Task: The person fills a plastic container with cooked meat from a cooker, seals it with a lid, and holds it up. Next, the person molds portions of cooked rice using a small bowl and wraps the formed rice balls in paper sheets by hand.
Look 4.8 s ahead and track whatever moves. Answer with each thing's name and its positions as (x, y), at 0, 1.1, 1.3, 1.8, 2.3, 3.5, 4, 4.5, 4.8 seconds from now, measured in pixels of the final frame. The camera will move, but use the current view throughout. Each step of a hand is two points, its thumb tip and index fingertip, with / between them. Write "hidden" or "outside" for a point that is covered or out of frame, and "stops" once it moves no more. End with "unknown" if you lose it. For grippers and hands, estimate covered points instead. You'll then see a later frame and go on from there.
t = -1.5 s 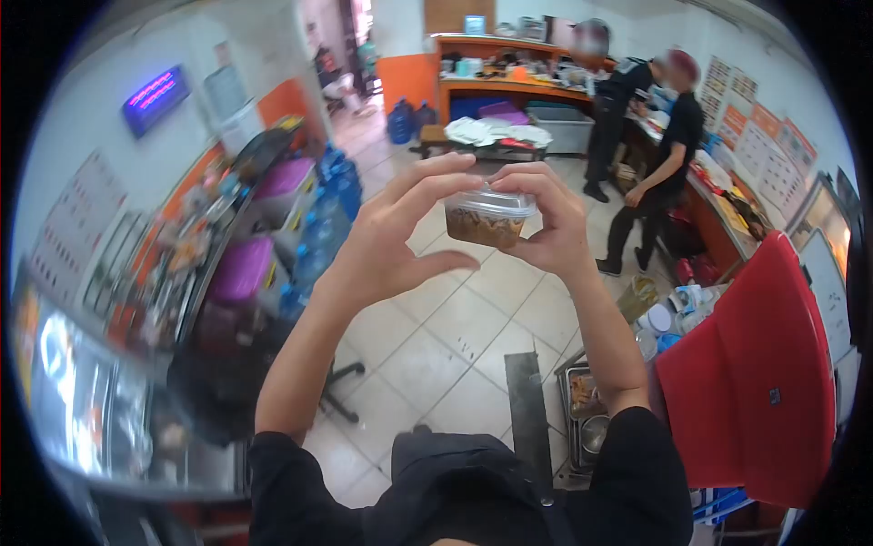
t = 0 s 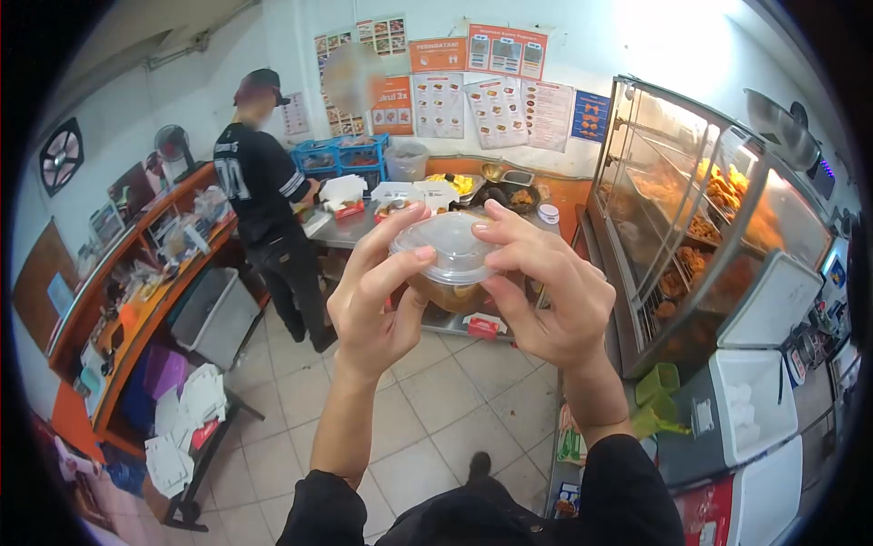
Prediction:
clear lidded plastic container of meat: (447, 262) (421, 109) (423, 107) (442, 139) (411, 229) hidden hidden hidden hidden
left hand: (437, 272)/(429, 249) (419, 118)/(405, 104) (421, 115)/(408, 102) (435, 149)/(432, 135) (419, 318)/(391, 312) outside outside unknown
right hand: (485, 272)/(498, 256) (426, 121)/(431, 98) (429, 117)/(434, 98) (449, 149)/(453, 135) (417, 233)/(413, 228) outside unknown

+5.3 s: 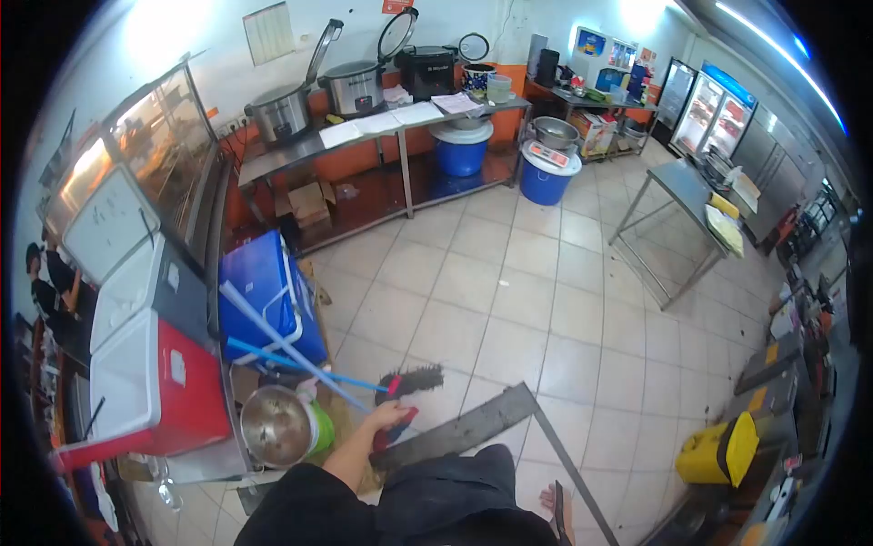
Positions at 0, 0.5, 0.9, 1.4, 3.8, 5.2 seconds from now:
small green bowl: hidden hidden (478, 94) (478, 94) hidden (406, 88)
left hand: (407, 413)/(404, 412) (422, 306)/(415, 313) (445, 259)/(441, 253) (447, 104)/(433, 101) (277, 115)/(274, 117) (279, 100)/(281, 101)
right hand: (552, 486)/(548, 486) (583, 342)/(579, 348) (543, 191)/(542, 195) (487, 100)/(486, 102) (384, 91)/(382, 101) (413, 87)/(408, 93)

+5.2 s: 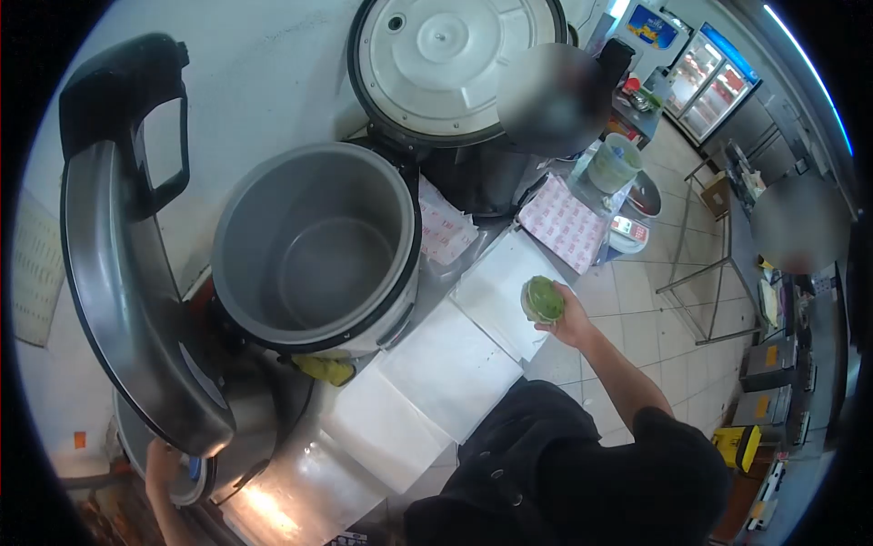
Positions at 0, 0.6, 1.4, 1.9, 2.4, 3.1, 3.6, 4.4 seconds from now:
small green bowl: (543, 299) (484, 299) stops
white rice paddle: hidden hidden hidden (179, 491) outside (544, 25) (535, 9) (524, 174)
black rice cooker lid: hidden hidden hidden hidden (490, 97) (479, 84) (519, 33) (570, 35)
blue plastic rice scoop: (194, 468) (196, 461) (209, 460) hidden hidden hidden hidden hidden
left hand: (179, 448)/(178, 437) (189, 459)/(187, 457) unknown
right hand: (554, 287)/(532, 292) (518, 303)/(513, 289) unknown

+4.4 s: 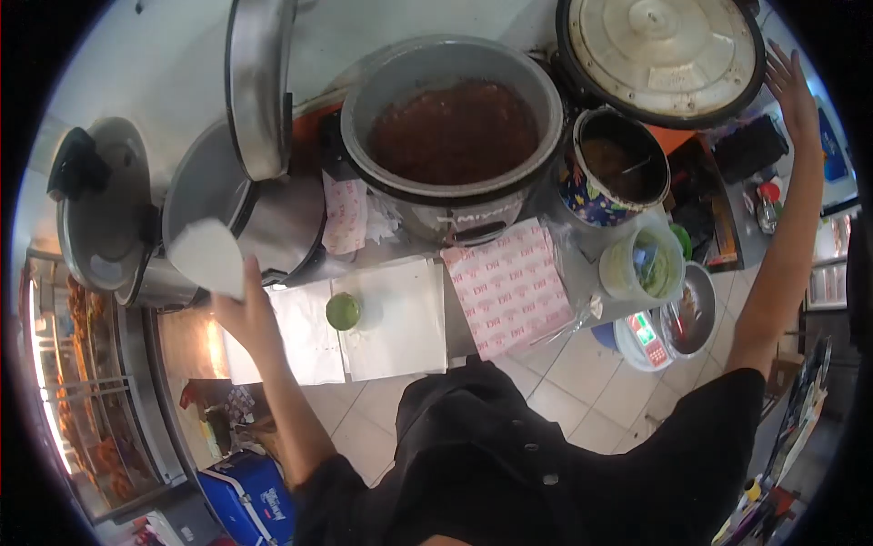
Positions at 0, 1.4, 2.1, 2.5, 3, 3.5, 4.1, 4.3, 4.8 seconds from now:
small green bowl: (342, 311) (349, 328) (456, 84) (395, 69) (308, 263) (246, 357) (373, 406) (398, 404) (455, 381)
white rice paddle: (210, 259) (310, 351) (363, 256) (300, 187) (271, 289) (214, 359) (308, 367) (323, 365) (420, 317)
left hand: (255, 262)/(251, 264) (332, 361)/(331, 349) (396, 269)/(393, 249) (348, 181)/(348, 166) (288, 283)/(313, 265) (250, 369)/(269, 342) (345, 389)/(367, 381) (369, 384)/(377, 382) (442, 354)/(441, 364)

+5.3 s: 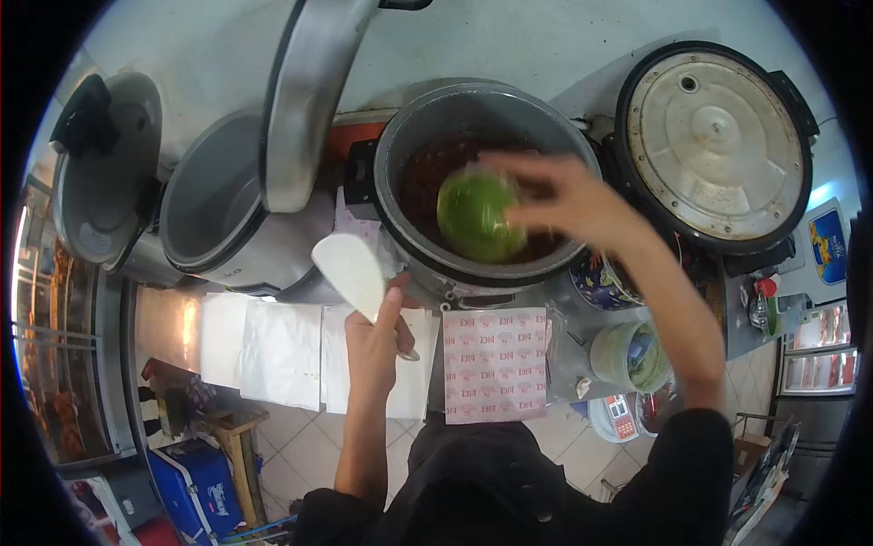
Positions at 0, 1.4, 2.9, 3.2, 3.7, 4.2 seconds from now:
small green bowl: (482, 213) (517, 163) (527, 144) (545, 136) (572, 301) (495, 365)
white rice paddle: (353, 277) (475, 196) (516, 150) (482, 178) (380, 275) (378, 334)
molded portion of red rice: hidden (513, 148) (518, 124) (533, 125) (574, 285) hidden
left hand: (399, 294)/(406, 285) (469, 250)/(433, 206) (507, 173)/(509, 175) (479, 194)/(471, 190) (384, 338)/(369, 315) (409, 376)/(401, 360)
right hand: (510, 221)/(486, 171) (535, 154)/(509, 141) (545, 111)/(522, 118) (572, 110)/(545, 116) (608, 306)/(561, 291) (481, 388)/(486, 364)

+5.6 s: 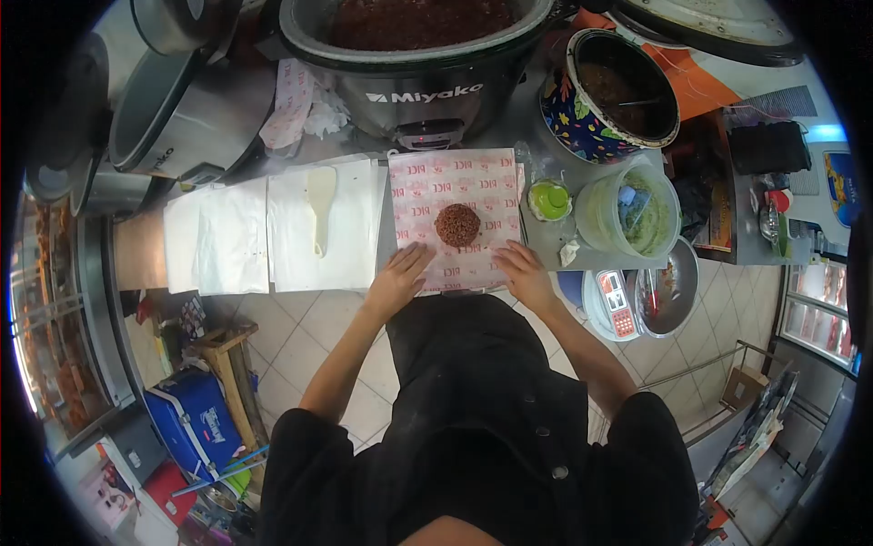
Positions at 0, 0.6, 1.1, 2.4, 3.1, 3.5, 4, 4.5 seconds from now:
left hand: (426, 277)/(429, 263) (412, 264)/(416, 257) (399, 237)/(404, 250) (455, 197)/(457, 185) (469, 253)/(474, 223) (468, 256)/(475, 225) (425, 256)/(430, 232) (432, 235)/(433, 223)
right hand: (504, 277)/(495, 261) (515, 252)/(511, 247) (463, 268)/(464, 236) (455, 269)/(459, 230) (488, 261)/(486, 238) (506, 249)/(498, 227) (496, 241)/(488, 230) (487, 228)/(482, 208)

